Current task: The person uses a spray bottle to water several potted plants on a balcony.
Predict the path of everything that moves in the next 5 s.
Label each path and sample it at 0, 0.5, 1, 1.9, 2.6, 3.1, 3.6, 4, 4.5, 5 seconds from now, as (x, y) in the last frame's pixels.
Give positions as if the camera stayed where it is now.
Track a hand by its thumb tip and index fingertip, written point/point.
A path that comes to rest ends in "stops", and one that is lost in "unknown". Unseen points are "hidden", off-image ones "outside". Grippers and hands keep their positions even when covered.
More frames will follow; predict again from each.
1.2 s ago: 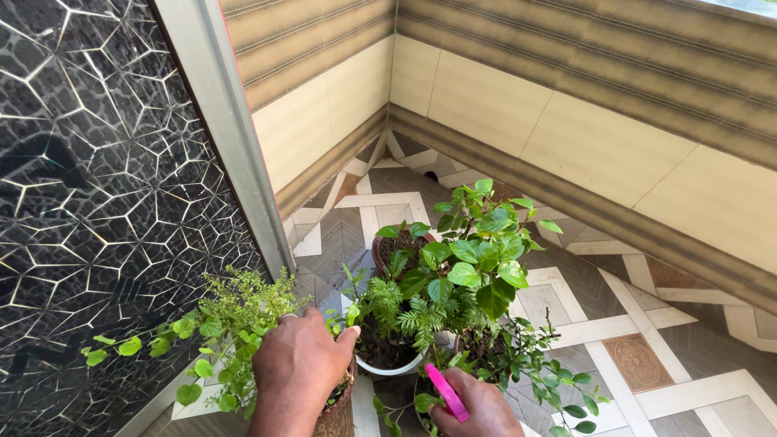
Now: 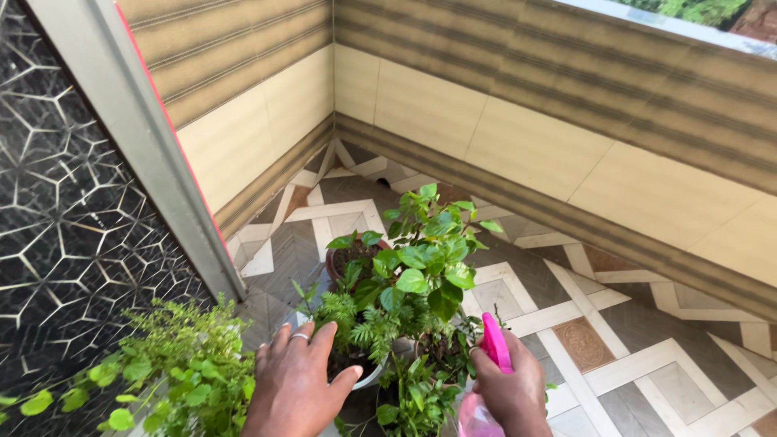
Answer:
pink spray bottle: (488, 379) (447, 382) (351, 429) outside outside outside outside outside outside outside
left hand: (354, 372)/(327, 318) (362, 376)/(334, 333) outside/(75, 430) outside/(130, 427) (84, 429)/(150, 415) (88, 427)/(149, 411) (94, 423)/(149, 414) outside/(149, 420) outside/(149, 424) outside/(156, 425)
right hand: (475, 354)/(479, 346) (426, 370)/(436, 362) outside/(340, 412) outside outside outside outside/(316, 435) outside outside outside

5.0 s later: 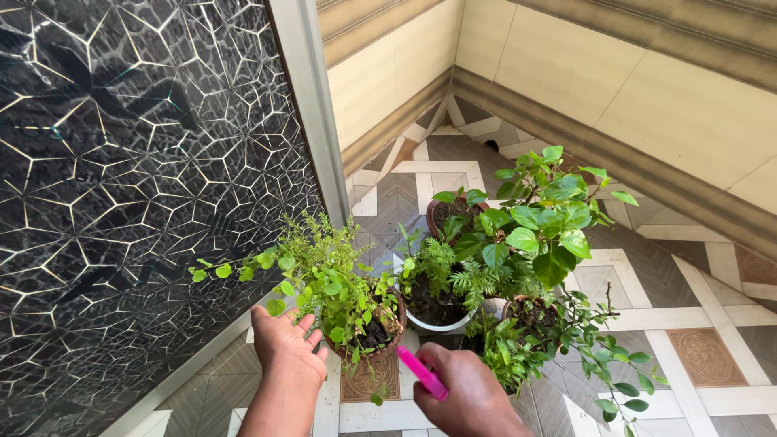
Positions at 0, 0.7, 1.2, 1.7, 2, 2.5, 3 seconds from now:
pink spray bottle: (424, 375) (426, 370) (421, 373) (410, 378) (412, 377) (428, 373) (438, 363)
left hand: (254, 306)/(294, 310) (253, 305)/(306, 302) (255, 304)/(312, 302) (250, 307)/(300, 302) (234, 307)/(281, 293) (232, 298)/(280, 288) (238, 291)/(268, 289)
right hand: (420, 388)/(420, 374) (418, 382)/(420, 359) (415, 380)/(419, 369) (401, 392)/(402, 364) (402, 391)/(405, 364) (421, 377)/(423, 361) (431, 375)/(432, 355)

